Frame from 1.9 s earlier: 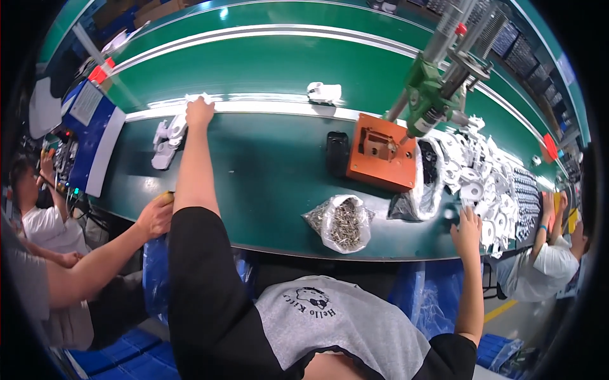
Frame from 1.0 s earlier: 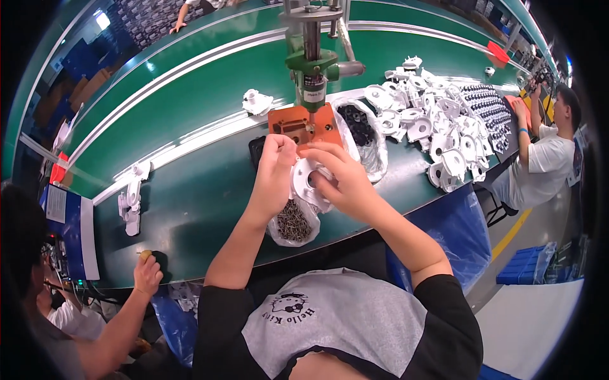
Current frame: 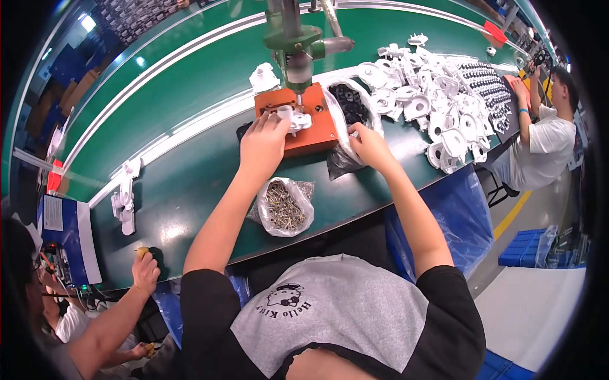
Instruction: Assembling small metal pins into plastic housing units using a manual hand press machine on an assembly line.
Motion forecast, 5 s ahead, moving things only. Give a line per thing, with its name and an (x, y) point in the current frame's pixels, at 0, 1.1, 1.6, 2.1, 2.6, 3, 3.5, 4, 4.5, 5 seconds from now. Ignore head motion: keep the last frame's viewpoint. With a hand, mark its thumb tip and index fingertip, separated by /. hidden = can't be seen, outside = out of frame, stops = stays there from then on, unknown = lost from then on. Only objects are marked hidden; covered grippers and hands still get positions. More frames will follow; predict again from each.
white plastic housing with socket: (290, 119) (298, 113) (300, 108) stops
small metal pin: hidden hidden hidden hidden hidden hidden (292, 209) (312, 106) (309, 103) hidden
left hand: (280, 132)/(282, 124) (300, 132)/(293, 121) (302, 130)/(296, 115) stops
right hand: (351, 137)/(352, 135) (306, 104)/(309, 101) (307, 105)/(315, 85) (294, 201)/(290, 197) (302, 210)/(296, 206) (301, 213)/(300, 209) (297, 208)/(296, 205) (316, 100)/(317, 100) (312, 99)/(317, 102) (312, 90)/(315, 92)

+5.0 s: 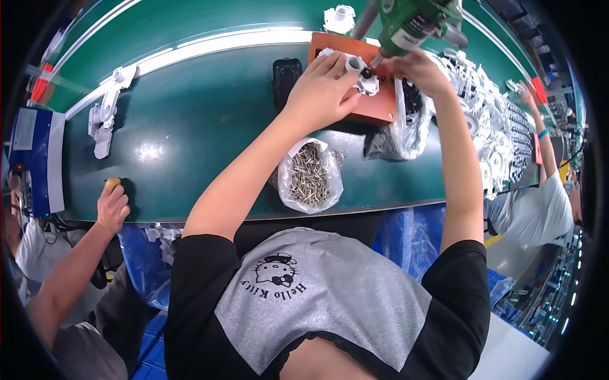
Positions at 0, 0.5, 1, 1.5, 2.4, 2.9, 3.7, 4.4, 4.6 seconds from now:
white plastic housing with socket: (354, 68) (366, 70) (357, 71) (368, 73) outside stops
white plastic housing with socket: (109, 101) (109, 101) (109, 101) (109, 101) (103, 97) (139, 70) (398, 169) (404, 174) (447, 132)
white plastic cover plate: hidden hidden hidden hidden (451, 72) (443, 112) (377, 139) (375, 165) (364, 112)
metal hand press lever: hidden (463, 23) (465, 106) (468, 18) (466, 22) stops
left hand: (356, 94)/(352, 74) (360, 99)/(357, 83) (355, 97)/(351, 80) (356, 81)/(352, 53) (130, 87)/(107, 85) (133, 61)/(141, 58) (378, 158)/(361, 144) (355, 173)/(372, 128) (351, 118)/(339, 74)

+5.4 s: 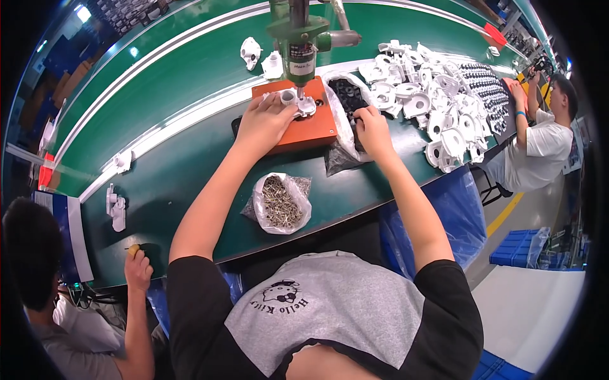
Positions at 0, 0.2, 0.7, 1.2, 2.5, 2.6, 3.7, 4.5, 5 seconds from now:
white plastic housing with socket: (292, 102) (291, 105) (279, 108) (266, 116) (261, 125) (259, 124) (254, 123) (258, 124) (251, 119)
small black plastic wheel: hidden (356, 109) (306, 103) (303, 102) stops
small metal pin: hidden hidden hidden hidden hidden (278, 188) (307, 96) (303, 97) hidden
left hand: (286, 116)/(290, 106) (280, 123)/(287, 113) (292, 126)/(291, 117) (290, 124)/(289, 114) stops
right hand: (359, 119)/(356, 115) (358, 112)/(356, 105) (308, 97)/(310, 96) (307, 100)/(313, 88) (282, 190)/(280, 188) (284, 190)/(282, 187) (307, 94)/(306, 89) (307, 97)/(305, 93) (327, 101)/(317, 91)

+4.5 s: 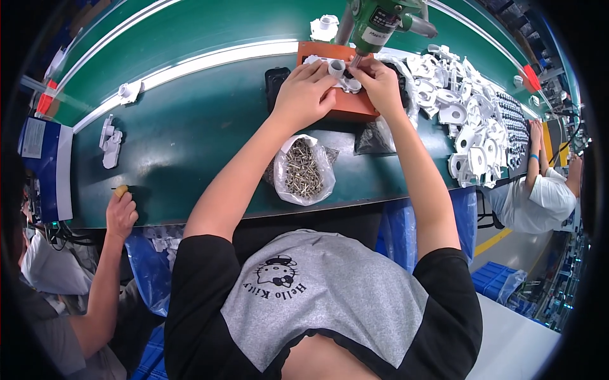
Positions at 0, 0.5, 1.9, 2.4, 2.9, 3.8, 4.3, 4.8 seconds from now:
white plastic housing with socket: (337, 72) (333, 67) (358, 66) (184, 16) outside stops
white plastic housing with socket: (108, 134) (108, 134) (108, 134) (108, 134) (106, 136) (315, 129) (327, 124) (331, 122)
white plastic cover plate: hidden hidden hidden (428, 89) (421, 88) (329, 139) (332, 125) (334, 125)
left hand: (331, 90)/(333, 80) (330, 88)/(334, 75) (341, 76)/(335, 57) (238, 23)/(218, 16) (108, 135)/(100, 139) (307, 116)/(301, 100) (308, 120)/(311, 129) (316, 121)/(313, 130)
right hand: (354, 69)/(352, 65) (375, 80)/(366, 66) outside (425, 95)/(425, 82) (416, 96)/(421, 80) (327, 152)/(318, 107) (336, 130)/(329, 96) (343, 126)/(336, 93)

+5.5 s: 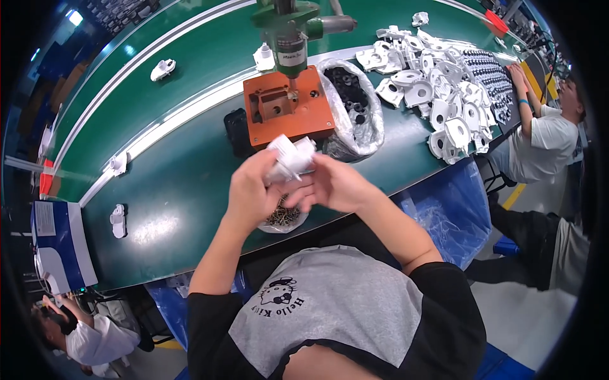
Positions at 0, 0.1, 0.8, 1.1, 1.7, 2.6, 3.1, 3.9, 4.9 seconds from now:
white plastic housing with socket: (288, 158) (278, 131) (283, 100) (281, 98) (276, 99) (281, 101) (284, 98) (276, 99) (274, 100)
white plastic cover plate: (297, 167) (287, 139) hidden hidden hidden hidden hidden hidden hidden
small black plastic wheel: hidden hidden (357, 107) (309, 86) (294, 95) (299, 95) (295, 98) stops
small metal pin: hidden hidden hidden hidden hidden hidden (286, 143) (304, 90) (296, 92)
left hand: (281, 179)/(273, 153) (273, 157)/(268, 141) (280, 115)/(277, 109) (282, 113)/(280, 108) (284, 111)/(282, 95) (287, 112)/(284, 100) (278, 115)/(276, 99) (285, 115)/(278, 104) (283, 115)/(277, 104)
right hand: (311, 152)/(285, 165) (327, 141)/(318, 138) (361, 111)/(356, 102) (314, 86)/(312, 79) (298, 108)/(295, 97) (277, 194)/(276, 190) (293, 146)/(288, 141) (309, 88)/(307, 82) (311, 103)/(297, 92)

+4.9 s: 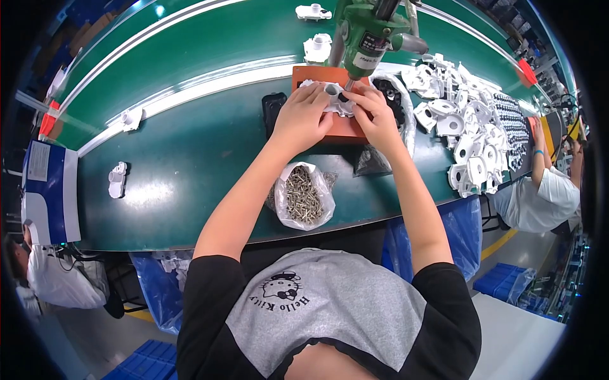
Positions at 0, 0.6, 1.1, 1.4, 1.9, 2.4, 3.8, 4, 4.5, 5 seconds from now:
white plastic housing with socket: (332, 95) (336, 98) (329, 90) (329, 93) (349, 94) (348, 96) (204, 62) stops
white plastic housing with socket: (117, 180) (117, 180) (117, 180) (117, 180) (117, 180) (117, 180) (141, 155) (230, 152) (347, 170) (347, 142)
white plastic cover plate: hidden hidden hidden hidden hidden hidden (427, 151) (418, 152) (349, 174) (346, 151)
metal hand press lever: (413, 19) (413, 19) (413, 15) (458, 10) (525, 78) (421, 13) stops
left hand: (327, 111)/(324, 99) (328, 113)/(326, 98) (328, 111)/(325, 97) (329, 115)/(329, 90) (323, 112)/(316, 86) (322, 108)/(317, 80) (129, 153)/(132, 149) (196, 141)/(206, 127) (327, 163)/(329, 150) (327, 167)/(313, 141)
right hand: (355, 107)/(345, 93) (355, 117)/(349, 100) outside outside (558, 152)/(522, 139) (427, 65)/(434, 53) (420, 159)/(436, 147) (412, 175)/(436, 137) (337, 203)/(364, 143) (339, 178)/(372, 123)

